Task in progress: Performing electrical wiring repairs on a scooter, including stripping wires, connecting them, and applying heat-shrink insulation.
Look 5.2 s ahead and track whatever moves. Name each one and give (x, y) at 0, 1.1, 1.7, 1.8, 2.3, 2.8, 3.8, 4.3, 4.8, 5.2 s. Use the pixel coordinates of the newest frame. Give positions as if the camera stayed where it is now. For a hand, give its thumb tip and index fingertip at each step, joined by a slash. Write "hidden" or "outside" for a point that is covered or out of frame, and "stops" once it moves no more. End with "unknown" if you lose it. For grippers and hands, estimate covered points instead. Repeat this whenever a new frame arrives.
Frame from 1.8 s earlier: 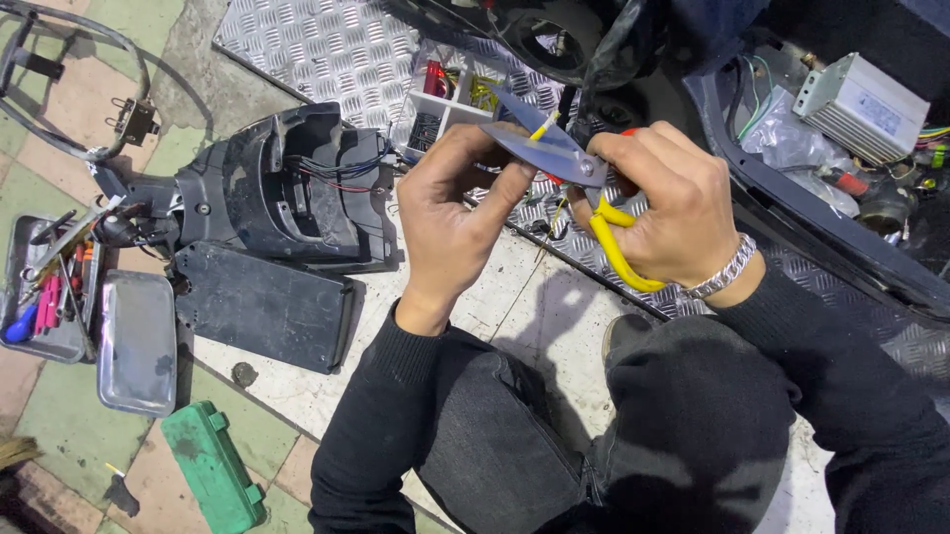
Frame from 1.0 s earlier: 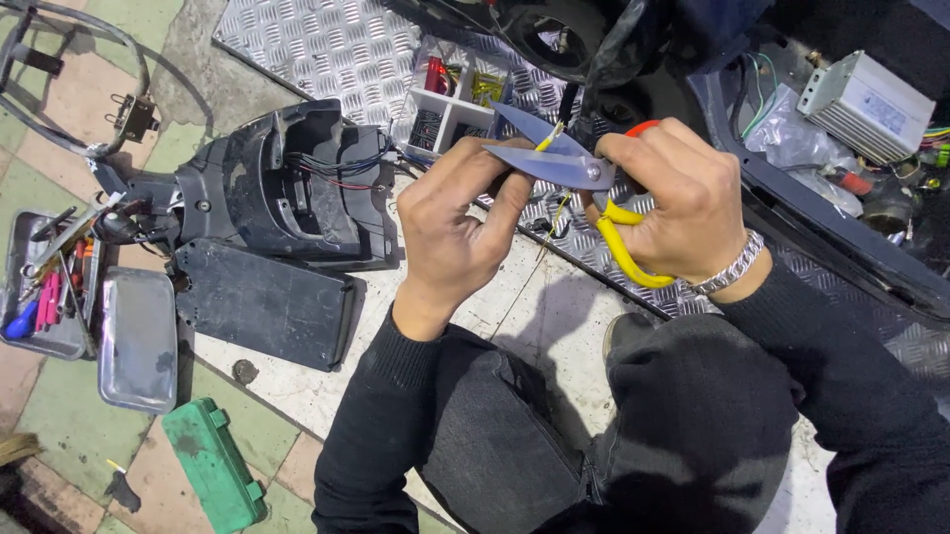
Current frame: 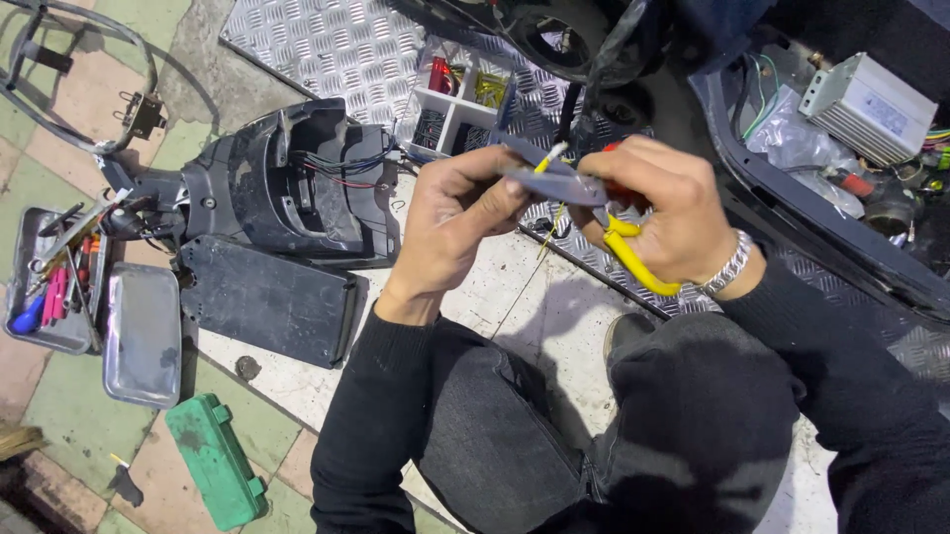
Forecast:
scissors with red and yellow handles: (597, 193) (597, 172) (615, 144) (656, 124) (648, 150) (710, 109) (688, 128) (693, 126) (673, 156) (710, 114)
short yellow wire with white tip: (546, 162) (517, 127) (506, 134) (533, 143) (577, 169) (575, 173) (585, 179) (586, 184) (582, 185) (576, 176)
left hand: (522, 189)/(536, 180) (511, 150)/(517, 153) (504, 156)/(518, 148) (528, 168)/(530, 161) (563, 193)/(565, 174) (558, 197)/(562, 181) (567, 199)/(579, 199) (572, 203)/(581, 203) (563, 199)/(577, 211) (562, 199)/(571, 190)
right hand: (583, 222)/(584, 176) (584, 186)/(597, 145) (595, 177)/(577, 173) (579, 192)/(603, 125) (582, 179)/(616, 129) (647, 132)/(673, 97) (598, 195)/(634, 124) (598, 202)/(635, 127) (587, 190)/(628, 134) (641, 154)/(664, 111)

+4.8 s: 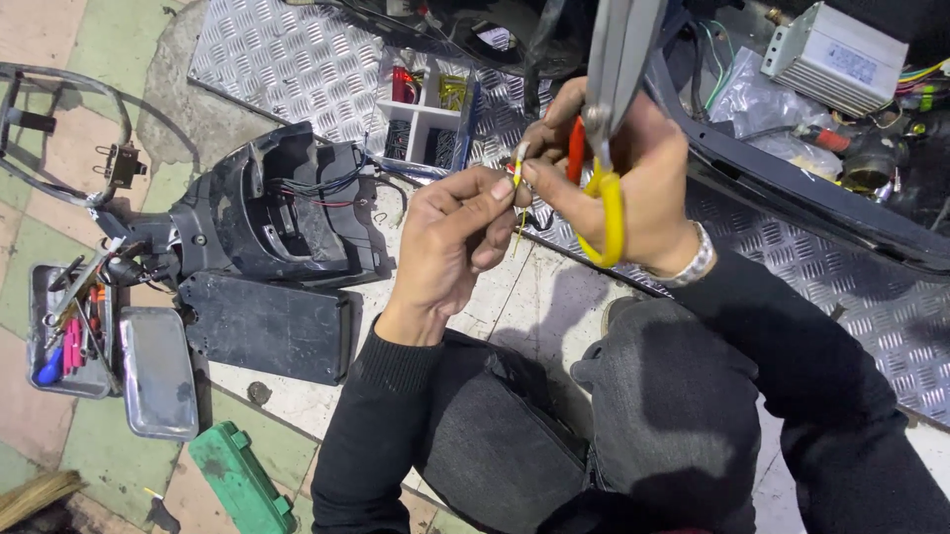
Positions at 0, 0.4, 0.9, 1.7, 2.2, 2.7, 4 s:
scissors with red and yellow handles: (600, 128) (635, 78) (637, 123) (647, 105) (522, 180) (522, 177) (566, 160)
short yellow wire with white tip: (518, 171) (515, 161) (524, 170) (527, 175) (444, 143) (447, 146) (411, 142)
left hand: (503, 187)/(519, 197) (504, 187)/(514, 176) (518, 187)/(517, 165) (520, 198)/(520, 183) (452, 173)/(432, 146) (451, 179)/(430, 154) (406, 161)/(405, 146)
right hand: (525, 174)/(550, 113) (576, 129)/(591, 83) (553, 196)/(580, 118) (556, 177)/(593, 104) (509, 227)/(514, 164) (518, 197)/(523, 153) (574, 151)/(571, 120)

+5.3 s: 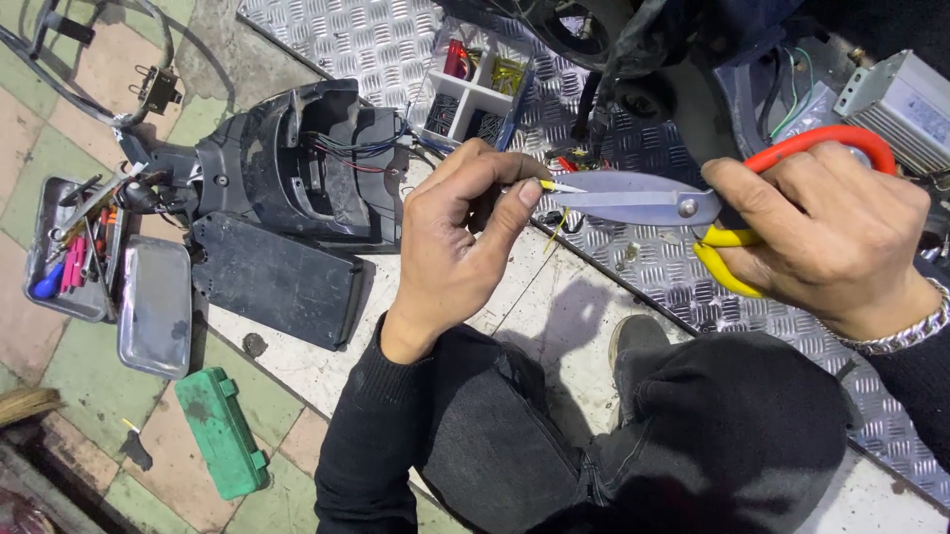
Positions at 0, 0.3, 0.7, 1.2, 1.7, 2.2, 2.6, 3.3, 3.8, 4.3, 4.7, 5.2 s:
scissors with red and yellow handles: (695, 208) (697, 209) (697, 214) (697, 215) (701, 212) (699, 217) (697, 222) (745, 171) (755, 126) (712, 112) (715, 117) (773, 137)
short yellow wire with white tip: (551, 185) (555, 188) (555, 191) (559, 196) (566, 199) (569, 203) (571, 209) (585, 199) (606, 193) (621, 206) (607, 162) (627, 173)
left hand: (539, 188)/(545, 177) (544, 192)/(547, 181) (545, 196)/(548, 189) (547, 202)/(550, 197) (545, 203)/(570, 193) (548, 204)/(536, 149) (550, 210)/(542, 162) (557, 204)/(547, 161) (572, 203)/(578, 169) (600, 224)/(602, 167) (577, 192)/(581, 161) (597, 210)/(602, 186)
right hand: (716, 204)/(718, 160) (706, 220)/(724, 166) (714, 214)/(725, 172) (720, 224)/(720, 173) (709, 227)/(724, 168) (712, 231)/(728, 165) (709, 231)/(724, 171) (661, 240)/(682, 168) (634, 218)/(684, 130) (628, 202)/(650, 130) (646, 170)/(653, 126) (655, 186)/(717, 113)

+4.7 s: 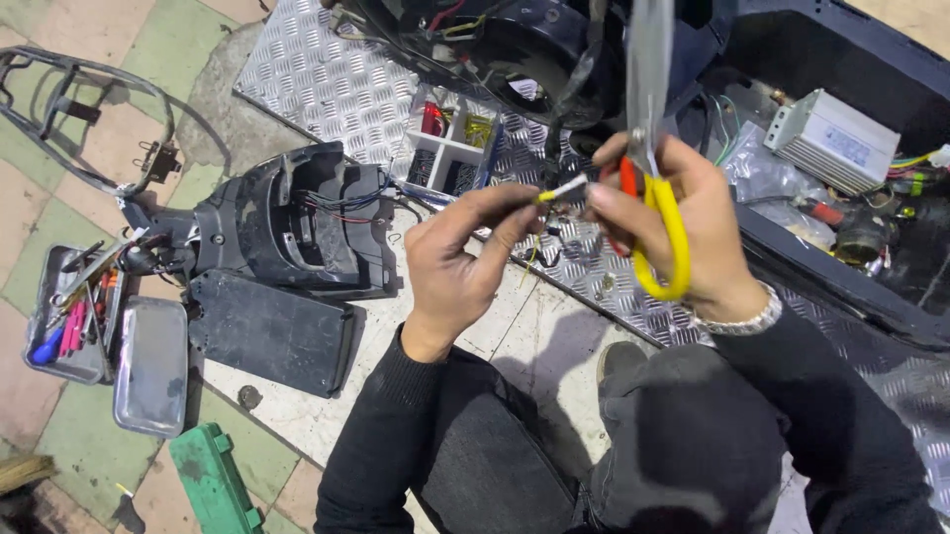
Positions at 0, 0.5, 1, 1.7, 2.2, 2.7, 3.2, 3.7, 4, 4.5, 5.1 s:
scissors with red and yellow handles: (643, 148) (689, 162) (681, 138) (644, 197) (646, 200) (642, 188) (625, 237) (619, 243) (619, 242) (622, 247) (612, 245)
short yellow wire with white tip: (555, 191) (573, 199) (571, 204) (574, 182) (578, 184) (581, 186) (509, 154) (527, 157) (529, 156) (523, 157) (535, 166)
left hand: (533, 219)/(532, 192) (551, 233)/(552, 212) (560, 226)/(564, 227) (569, 201)/(564, 186) (564, 200)/(577, 173) (558, 207)/(564, 181) (508, 163)/(505, 148) (521, 166)/(514, 157) (520, 169)/(517, 157) (521, 173)/(512, 161) (529, 178)/(525, 164)
right hand: (591, 197)/(594, 159) (600, 209)/(641, 146) (602, 197)/(630, 146) (578, 210)/(613, 167) (585, 213)/(619, 166) (578, 233)/(605, 177) (625, 280)/(601, 255) (602, 283)/(626, 236) (602, 282)/(628, 236) (602, 288)/(634, 239) (617, 264)/(628, 322)

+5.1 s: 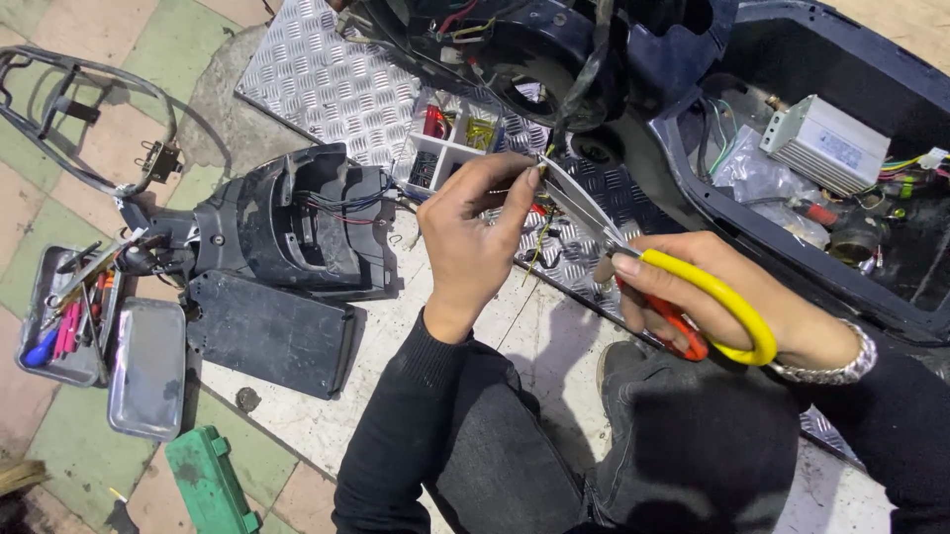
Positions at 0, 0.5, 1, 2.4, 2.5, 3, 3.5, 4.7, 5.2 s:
scissors with red and yellow handles: (617, 243) (625, 255) (629, 253) (621, 245) (621, 260) (786, 190) (761, 139) (850, 110) outside
left hand: (536, 177)/(532, 163) (533, 181)/(532, 171) (540, 189)/(537, 180) (558, 188)/(561, 177) (555, 194)/(554, 167) (631, 254)/(628, 215) (703, 242)/(699, 230) outside outside
right hand: (623, 262)/(634, 320) (628, 282)/(652, 328) (628, 275)/(650, 325) (624, 262)/(631, 302) (616, 283)/(635, 305) (768, 208)/(785, 209) (730, 159)/(752, 145) (819, 100)/(831, 85) outside

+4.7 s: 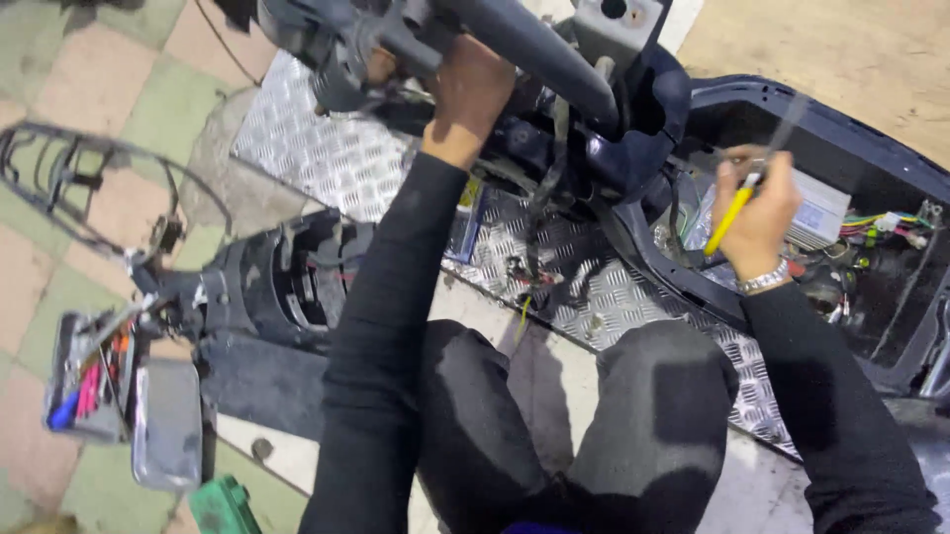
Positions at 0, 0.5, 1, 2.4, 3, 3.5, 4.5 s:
scissors with red and yellow handles: (754, 178) outside (725, 34) (626, 187) (628, 202) (638, 194) (712, 146)
black cable with colored leads and red connector: hidden outside (756, 33) (588, 216) (591, 226) (588, 230) (569, 157)
left hand: (505, 47)/(494, 62) (541, 12)/outside (472, 95)/(473, 79) (511, 234)/(533, 222) (535, 244)/(543, 255) (553, 294)/(553, 261) (472, 158)/(461, 121)
right hand: (728, 169)/(735, 158) outside (662, 2)/outside (606, 180)/(607, 152) (605, 189)/(607, 166) (605, 187)/(609, 170) (641, 147)/(684, 117)

